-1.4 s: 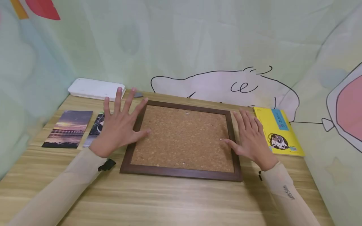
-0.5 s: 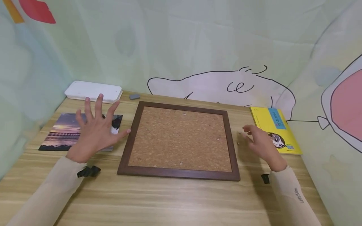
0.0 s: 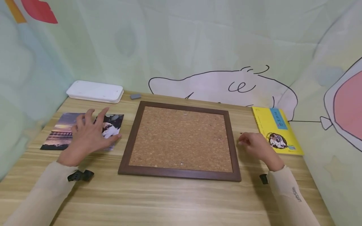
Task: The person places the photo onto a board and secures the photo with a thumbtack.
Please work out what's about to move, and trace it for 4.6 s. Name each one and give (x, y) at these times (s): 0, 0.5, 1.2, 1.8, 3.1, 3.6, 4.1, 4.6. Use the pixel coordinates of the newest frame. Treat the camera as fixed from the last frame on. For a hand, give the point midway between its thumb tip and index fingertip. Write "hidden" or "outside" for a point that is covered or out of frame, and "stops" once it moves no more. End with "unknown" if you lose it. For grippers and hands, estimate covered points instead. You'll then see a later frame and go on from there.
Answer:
cat photo: (109, 131) (109, 131) (106, 130) (110, 130) (128, 123) (143, 126) (154, 130) (156, 131)
small thumbtack: (239, 143) (239, 144) (237, 140) (233, 134) (211, 127) (201, 126) (195, 124) (188, 123)
left hand: (110, 121) (106, 124) (103, 125) (96, 119) (117, 111) (134, 114) (142, 119) (144, 123)
right hand: (231, 142) (230, 144) (231, 141) (225, 135) (204, 127) (194, 126) (187, 124) (181, 123)

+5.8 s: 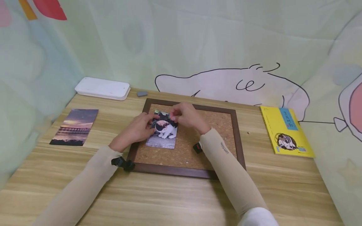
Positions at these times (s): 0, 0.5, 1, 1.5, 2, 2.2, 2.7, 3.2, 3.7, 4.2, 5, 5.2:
left hand: (151, 124) (151, 123) (151, 123) (151, 123) (151, 123) (151, 123) (151, 123) (151, 123) (151, 123) (148, 123) (101, 114) (91, 110)
right hand: (166, 119) (162, 118) (161, 118) (161, 116) (160, 116) (161, 116) (162, 116) (161, 117) (162, 117) (164, 111) (190, 111) (199, 112)

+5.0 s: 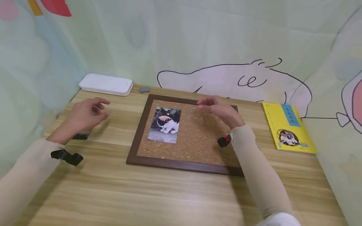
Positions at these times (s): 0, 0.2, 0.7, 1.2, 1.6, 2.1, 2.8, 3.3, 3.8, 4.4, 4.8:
sunset bridge photo: (81, 132) (81, 132) (81, 132) (81, 132) (81, 132) (82, 120) (84, 121) (84, 120) (84, 120) (96, 113) (111, 108)
left hand: (105, 109) (95, 105) (82, 107) (72, 110) (66, 115) (67, 116) (68, 116) (70, 118) (70, 116) (79, 111) (91, 106)
right hand: (192, 106) (201, 108) (219, 115) (233, 119) (239, 123) (242, 126) (241, 129) (241, 129) (242, 127) stops

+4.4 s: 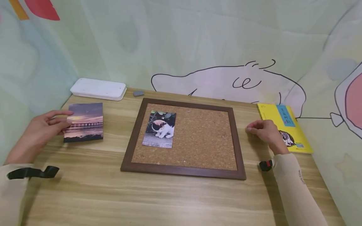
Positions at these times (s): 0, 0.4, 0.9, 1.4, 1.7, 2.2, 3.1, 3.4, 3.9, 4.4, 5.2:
sunset bridge photo: (84, 122) (98, 117) (117, 114) (134, 116) (145, 117) (160, 120) (182, 119) (190, 122) (200, 126) (206, 131) (207, 133)
small thumbtack: (247, 129) (247, 128) (246, 128) (242, 127) (238, 126) (231, 124) (224, 118) (221, 117) (219, 116) (214, 118) (211, 120)
left hand: (70, 117) (82, 111) (99, 110) (117, 110) (128, 112) (144, 113) (166, 114) (175, 116) (185, 120) (191, 125) (191, 128)
right hand: (240, 127) (239, 128) (237, 126) (233, 125) (229, 124) (223, 123) (216, 117) (214, 115) (212, 115) (207, 117) (203, 120)

